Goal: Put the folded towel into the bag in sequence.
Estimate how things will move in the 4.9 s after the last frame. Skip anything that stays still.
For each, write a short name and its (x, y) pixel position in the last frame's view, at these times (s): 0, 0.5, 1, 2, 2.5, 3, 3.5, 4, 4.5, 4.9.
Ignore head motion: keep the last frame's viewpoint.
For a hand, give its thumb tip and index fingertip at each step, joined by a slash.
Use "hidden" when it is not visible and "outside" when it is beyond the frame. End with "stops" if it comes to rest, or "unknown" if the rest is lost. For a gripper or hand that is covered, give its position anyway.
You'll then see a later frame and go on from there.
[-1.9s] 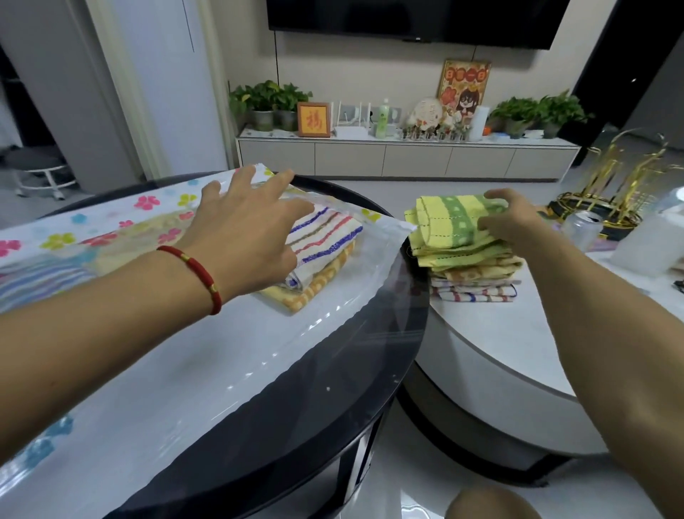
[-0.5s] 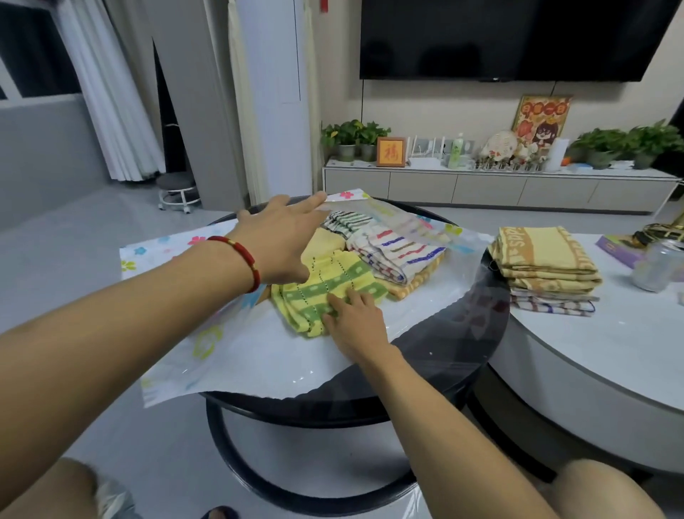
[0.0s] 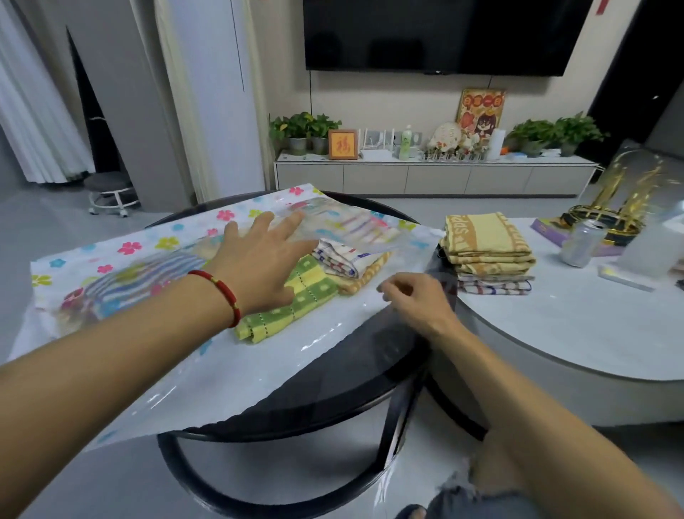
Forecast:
flower-printed vacuum bag: (214, 294) (259, 272) (268, 268) (250, 278) (232, 283) (240, 286) (230, 282) (281, 271) (257, 276) (245, 289)
yellow lettered towel: (486, 235) (479, 232) (481, 233) (234, 289) (196, 330) (185, 326) (183, 346) stops
yellow lettered towel: (492, 266) (492, 266) (492, 266) (492, 266) (492, 266) (492, 266) (492, 266) (478, 241) (498, 246) (390, 301)
left hand: (290, 288)/(318, 238) (361, 274)/(370, 231) (361, 261)/(371, 216) (172, 316)/(188, 204) (159, 321)/(196, 228) (176, 319)/(207, 227) (303, 287)/(325, 261) (358, 273)/(358, 231) (324, 276)/(334, 220) (287, 237)/(314, 170)
right hand: (385, 287)/(382, 299) (496, 238)/(500, 234) (500, 236)/(492, 227) (264, 279)/(266, 253) (197, 364)/(203, 357) (189, 362)/(171, 351) (470, 277)/(462, 279) (494, 251)/(518, 243) (517, 231)/(502, 222) (408, 254)/(386, 243)

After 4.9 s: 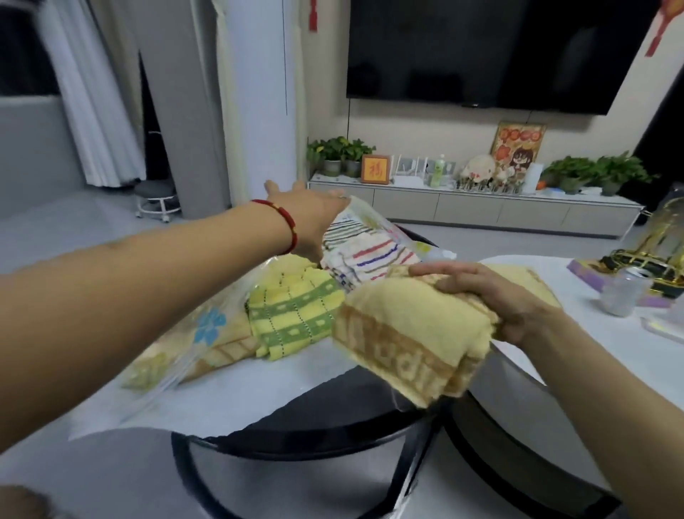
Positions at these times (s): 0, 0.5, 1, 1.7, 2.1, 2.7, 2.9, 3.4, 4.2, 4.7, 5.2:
flower-printed vacuum bag: (273, 305) (272, 307) (279, 298) (302, 293) (265, 290) (274, 297) (273, 297) (263, 294) (263, 295) (288, 295) (300, 292)
yellow lettered towel: (415, 334) (324, 279) stops
yellow lettered towel: (524, 280) (524, 280) (524, 280) (510, 284) (558, 297) (332, 388) (230, 292) (222, 316) (220, 308) stops
white towel with pastel stripes: (513, 311) (513, 311) (513, 311) (513, 311) (513, 311) (513, 311) (513, 311) (513, 311) (513, 311) (510, 293) (511, 297)
left hand: (317, 258)/(349, 197) (317, 253)/(345, 201) (388, 290)/(395, 266) (388, 288)/(405, 258) (336, 317)/(352, 293) (186, 332)/(226, 249) (189, 315)/(219, 224) (211, 322)/(243, 251) (308, 314)/(338, 283) (358, 319)/(384, 285) (362, 299)/(384, 256)
right hand: (435, 287)/(413, 273) (338, 315)/(326, 310) (524, 292)/(516, 290) (529, 293)/(527, 277) (562, 272)/(554, 266) (359, 338)/(342, 301) (259, 288)/(265, 256) (269, 327)/(273, 309) (375, 337)/(360, 312) (532, 312)/(535, 311) (523, 310)/(529, 286)

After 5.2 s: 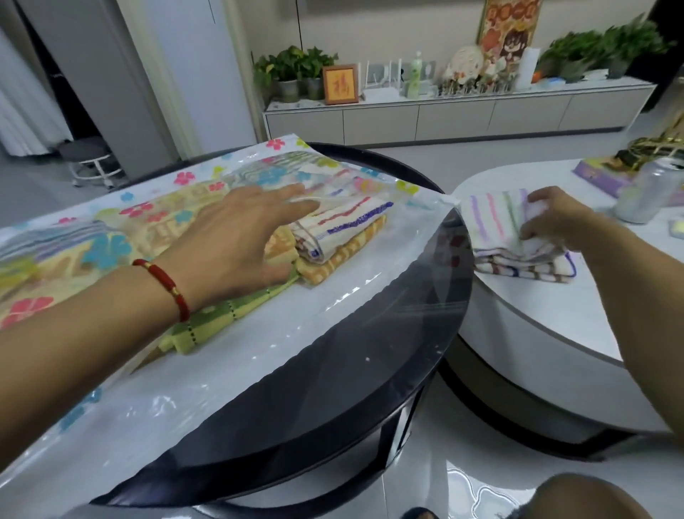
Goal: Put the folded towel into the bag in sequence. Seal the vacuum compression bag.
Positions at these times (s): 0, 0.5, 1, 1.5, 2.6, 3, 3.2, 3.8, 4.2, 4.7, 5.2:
flower-printed vacuum bag: (192, 273) (146, 301) (113, 302) (152, 295) (148, 296) (125, 304) (121, 302) (100, 305) (65, 297) (132, 274) (175, 273)
white towel with pastel stripes: (508, 225) (553, 240) (253, 201) (258, 229) stops
white towel with red, blue and brown stripes: (526, 269) (526, 269) (526, 269) (526, 269) (530, 289) (418, 353) (206, 404) (191, 236) (160, 241) stops
left hand: (294, 266)/(319, 196) (251, 215)/(291, 120) (222, 186)/(256, 77) (296, 234)/(329, 161) (263, 269)/(275, 232) (93, 299)/(112, 216) (57, 272)/(78, 160) (87, 258)/(107, 166) (148, 313)/(169, 200) (187, 333)/(185, 241) (191, 363)/(196, 294)
right hand: (523, 238)/(529, 205) (588, 234)/(564, 185) (282, 218)/(283, 186) (464, 240)/(448, 255) (558, 263)/(559, 235) (477, 285)/(443, 238) (242, 327)/(200, 296) (202, 298)/(229, 254) (262, 294)/(261, 303) (325, 277)/(330, 254) (321, 348)/(345, 303)

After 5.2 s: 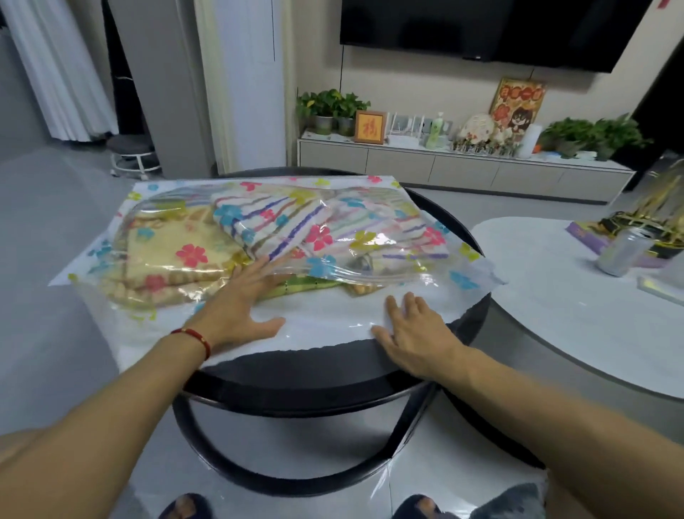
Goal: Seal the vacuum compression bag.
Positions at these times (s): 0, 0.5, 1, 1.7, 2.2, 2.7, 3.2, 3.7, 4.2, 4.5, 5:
flower-printed vacuum bag: (280, 251) (272, 261) (274, 261) (303, 263) (299, 265) (294, 262) (286, 260) (280, 258) (282, 262) (278, 267) (280, 272)
left hand: (285, 320)/(295, 269) (292, 335)/(263, 353) (486, 333)/(468, 289) (488, 324)/(480, 331) (469, 335)/(465, 334) (375, 341)/(374, 337) (349, 344)/(353, 344) (259, 340)/(265, 332) (176, 336)/(184, 334) (128, 352)/(135, 337) (48, 357)/(43, 349)
right hand: (379, 325)/(395, 296) (499, 269)/(495, 271) (480, 315)/(483, 317) (490, 318)/(500, 334) (478, 319)/(482, 336) (506, 335)/(510, 350) (424, 349)/(404, 343) (343, 345)/(338, 317) (328, 345)/(306, 331) (274, 352)/(270, 329) (207, 371)/(185, 361)

